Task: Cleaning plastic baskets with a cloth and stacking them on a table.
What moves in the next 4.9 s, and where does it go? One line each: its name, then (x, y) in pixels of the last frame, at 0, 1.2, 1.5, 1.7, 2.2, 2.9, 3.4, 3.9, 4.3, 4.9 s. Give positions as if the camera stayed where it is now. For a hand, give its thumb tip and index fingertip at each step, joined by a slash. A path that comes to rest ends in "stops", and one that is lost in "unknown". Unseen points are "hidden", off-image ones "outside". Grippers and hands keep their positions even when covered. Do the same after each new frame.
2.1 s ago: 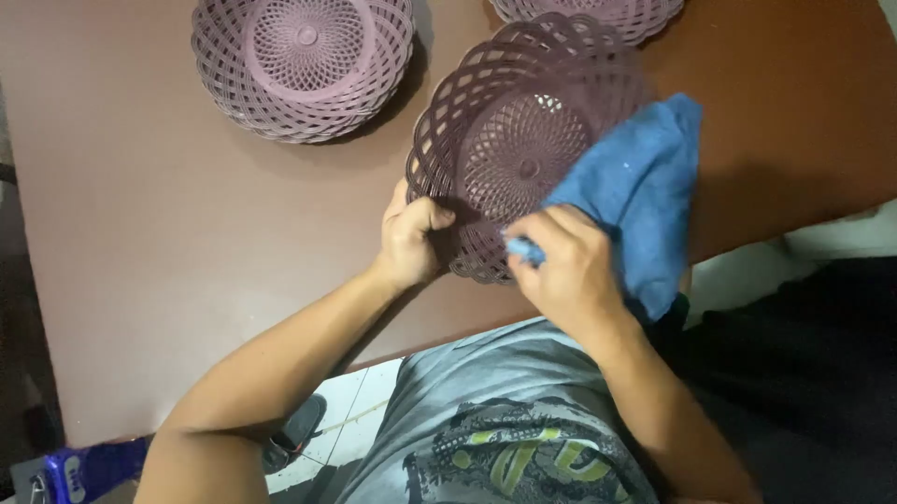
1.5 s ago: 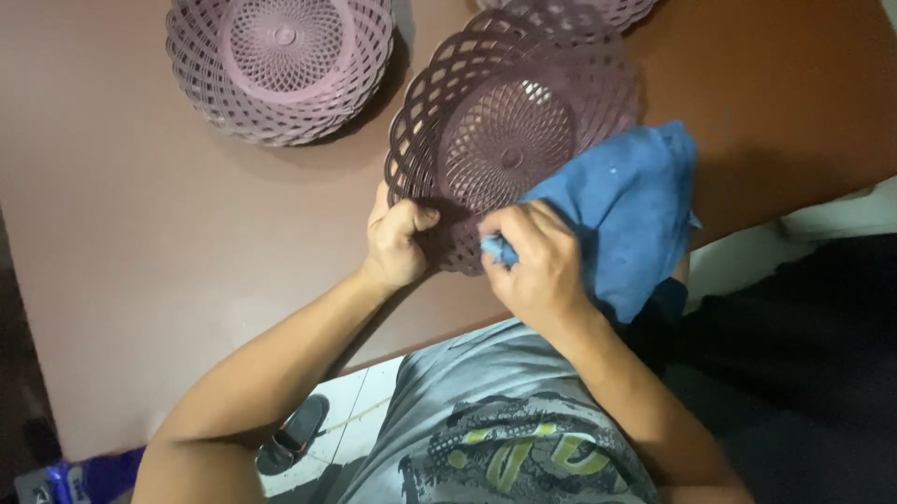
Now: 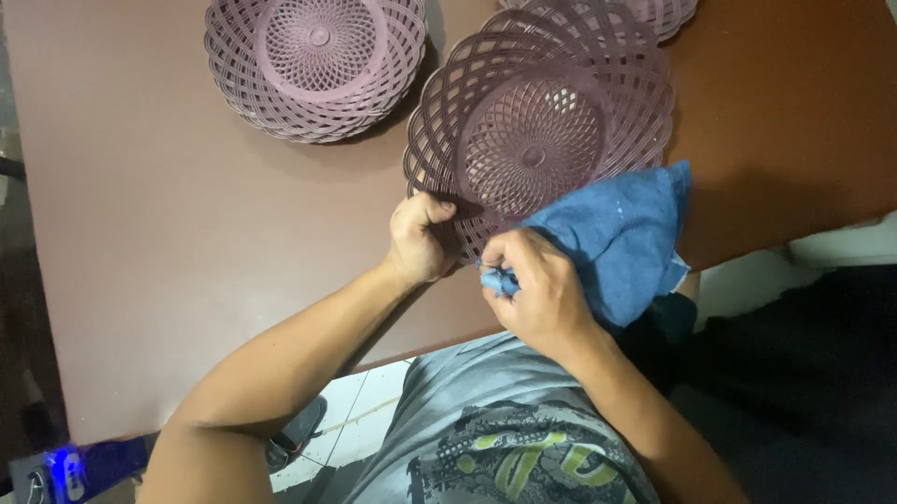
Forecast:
purple woven plastic basket: (535, 143) (534, 138) (532, 133) (520, 127) (524, 128) (523, 131) (535, 138) (535, 135) (533, 131) (523, 138)
blue denim cloth: (617, 238) (609, 231) (610, 237) (608, 236) (607, 239) (619, 244) (621, 248) (618, 247) (624, 250) (605, 257)
right hand: (489, 267)/(489, 266) (489, 246)/(488, 248) (470, 254)/(466, 257) (469, 250)/(466, 247) (494, 278)/(484, 275) (493, 254)/(483, 249) (510, 267)/(496, 265) (516, 272)/(498, 263) (496, 259)/(498, 259) (640, 222)/(654, 213)

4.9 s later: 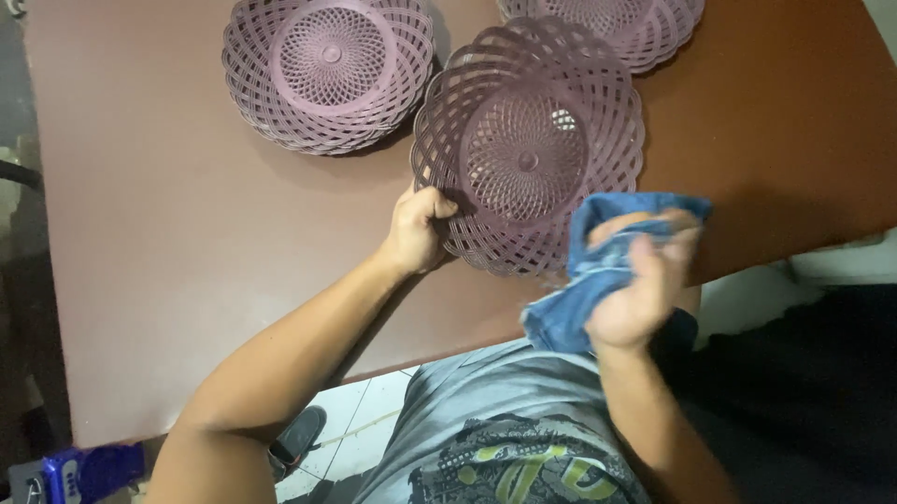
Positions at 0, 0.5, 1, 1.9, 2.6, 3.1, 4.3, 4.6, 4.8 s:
purple woven plastic basket: (527, 151) (516, 179) (543, 172) (540, 177) (529, 171) (529, 187) (541, 168) stops
blue denim cloth: (605, 266) (647, 224) (627, 224) (621, 225) (614, 230) (620, 239) (613, 233) (607, 246) (603, 246)
left hand: (466, 205)/(470, 200) (469, 220)/(474, 206) (457, 222)/(455, 216) (468, 241)/(473, 225) (441, 183)/(477, 174) (437, 188)/(471, 138) (458, 188)/(483, 176) (444, 176)/(474, 161) (438, 172)/(470, 158)
right hand: (640, 232)/(653, 224) (531, 128)/(539, 125) (483, 186)/(484, 180) (488, 180)/(506, 156) (479, 159)/(500, 155) (485, 221)/(481, 221) (490, 165)/(490, 173) (473, 244)/(464, 236) (475, 229)/(464, 218)

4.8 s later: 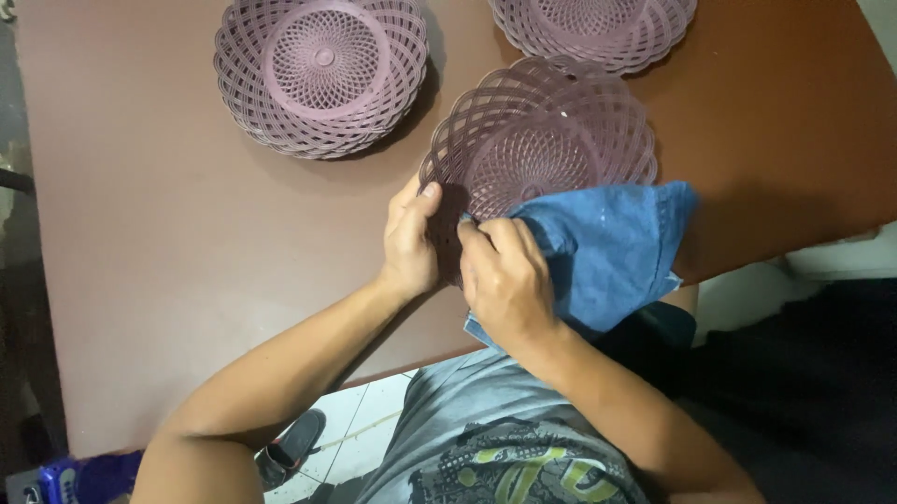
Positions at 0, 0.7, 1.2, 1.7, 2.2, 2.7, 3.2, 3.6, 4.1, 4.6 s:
purple woven plastic basket: (534, 179) (526, 180) (526, 133) (500, 181) (509, 150) (506, 127) (498, 185) (466, 228) (514, 172) (509, 177)
blue denim cloth: (600, 251) (602, 254) (573, 237) (703, 172) (574, 227) (562, 222) (631, 209) (569, 167) (634, 184) (639, 186)
left hand: (433, 178)/(466, 164) (446, 177)/(450, 124) (437, 172)/(451, 136) (440, 196)/(453, 127) (439, 182)/(433, 131) (422, 176)/(433, 136) (434, 188)/(439, 133) (461, 229)/(420, 115) (474, 219)/(445, 126) (400, 126)/(382, 112)
right hand: (471, 234)/(460, 223) (475, 253)/(469, 251) (579, 133)/(589, 127) (849, 112)/(841, 90) (489, 290)/(468, 240) (448, 268)/(432, 229) (547, 188)/(540, 142) (449, 161)/(437, 125) (547, 180)/(569, 123) (554, 185)/(573, 131)

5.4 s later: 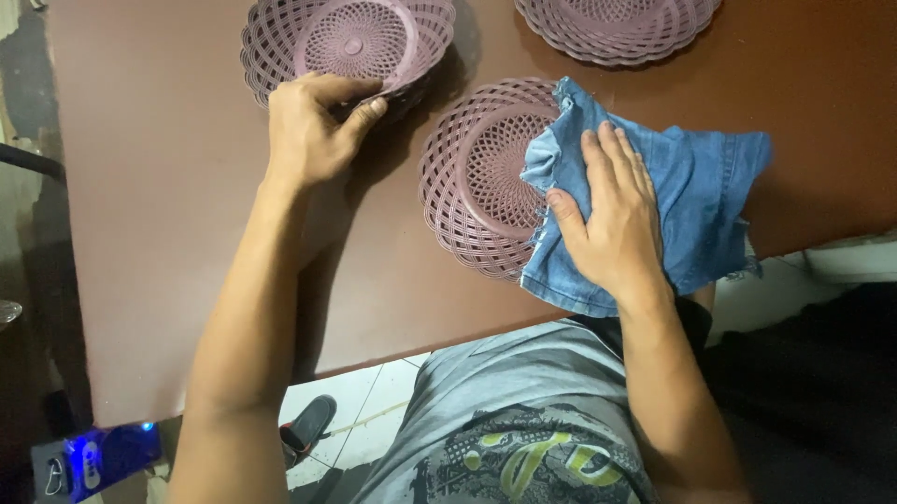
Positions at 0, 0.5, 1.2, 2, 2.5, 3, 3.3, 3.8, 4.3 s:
blue denim cloth: (652, 203) (650, 202) (651, 201) (649, 201) (648, 200) (648, 200) (649, 200) (596, 190) (622, 211)
purple woven plastic basket: (352, 45) (352, 48) (340, 41) (337, 36) (327, 33) (334, 32) (342, 44) stops
left hand: (381, 104)/(379, 85) (376, 98)/(377, 89) (370, 87)/(366, 76) (356, 91)/(390, 82) (399, 121)/(378, 108) (385, 105)/(377, 105) (482, 221)/(473, 127) (488, 265)/(437, 93) (485, 269)/(444, 94)
right hand: (554, 190)/(586, 132) (554, 192)/(586, 134) (553, 192)/(586, 134) (554, 192)/(586, 135) (554, 192)/(586, 134) (554, 193)/(586, 136) (550, 193)/(586, 135) (476, 202)/(465, 167) (523, 218)/(534, 156)

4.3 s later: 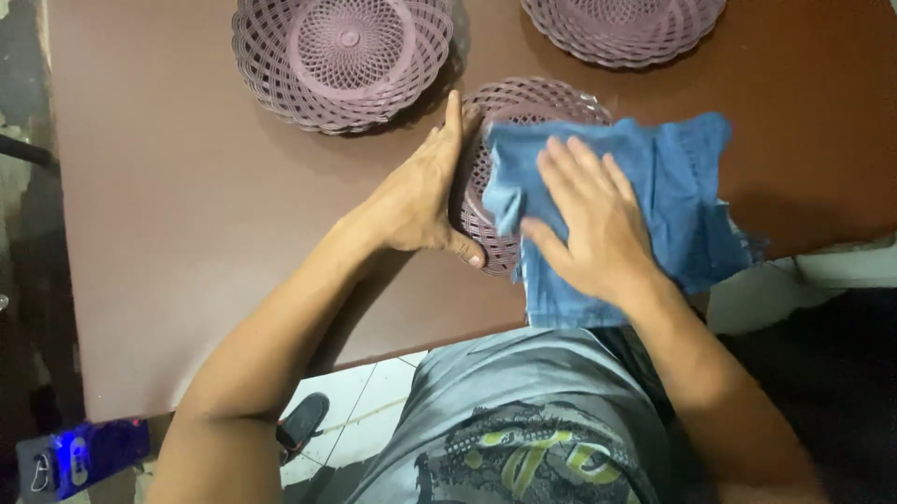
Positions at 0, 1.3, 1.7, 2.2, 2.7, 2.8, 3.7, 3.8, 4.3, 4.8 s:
purple woven plastic basket: (498, 168) (517, 234) (523, 270) (540, 155) (545, 154) (547, 160) (546, 142) (537, 122) (560, 179) (505, 271)
blue denim cloth: (624, 217) (634, 259) (631, 269) (625, 216) (698, 151) (729, 148) (647, 217) (666, 203) (678, 169) (613, 159)
left hand: (486, 273)/(450, 97) (487, 257)/(485, 193) (490, 237)/(495, 214) (470, 170)/(463, 189) (467, 171)/(451, 184) (467, 173)/(455, 185) (440, 148)/(449, 180) (433, 149)/(444, 177) (450, 196)/(477, 168) (451, 215)/(489, 195)
right hand: (525, 222)/(537, 161) (565, 315)/(559, 250) (649, 265)/(639, 263) (617, 119)/(643, 128) (765, 116)/(774, 104) (816, 116)/(819, 106) (616, 271)/(600, 246) (629, 246)/(622, 220) (679, 150)/(680, 147) (543, 200)/(553, 149)

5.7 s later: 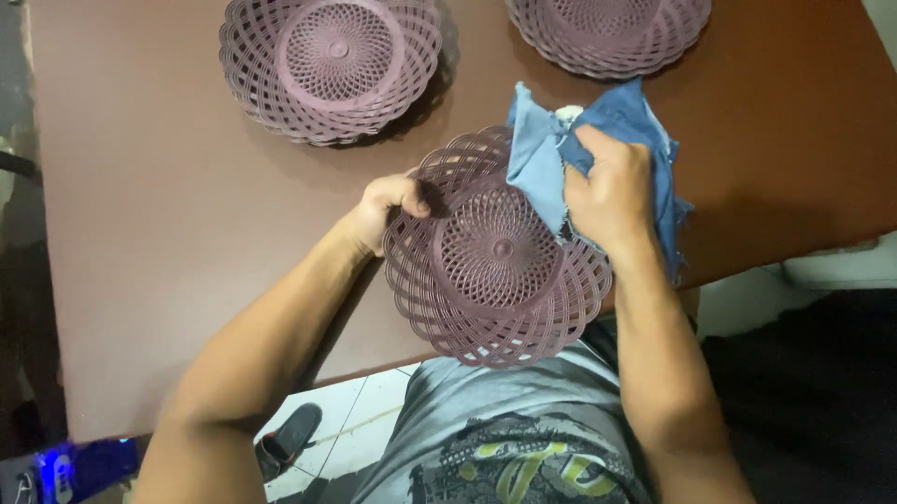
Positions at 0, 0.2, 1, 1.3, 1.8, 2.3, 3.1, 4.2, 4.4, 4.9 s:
purple woven plastic basket: (500, 248) (498, 246) (506, 244) (500, 244) (509, 224) (501, 216) (503, 211) (516, 298) (508, 304) (503, 307)
blue denim cloth: (596, 154) (590, 154) (598, 146) (602, 134) (689, 126) (574, 124) (642, 124) (524, 162) (492, 163) (547, 157)
left hand: (443, 208)/(466, 198) (425, 201)/(455, 190) (441, 215)/(475, 190) (419, 198)/(460, 173) (427, 192)/(459, 172) (427, 197)/(455, 160) (420, 185)/(446, 143) (451, 200)/(479, 181) (467, 216)/(476, 196) (462, 216)/(495, 214)
right hand: (576, 158)/(573, 163) (582, 146)/(582, 161) (573, 155)/(579, 159) (601, 127)/(601, 146) (734, 116)/(769, 100) (579, 163)/(589, 150) (605, 148)/(616, 142) (542, 199)/(558, 202) (542, 201)/(527, 188) (560, 162)/(569, 180)

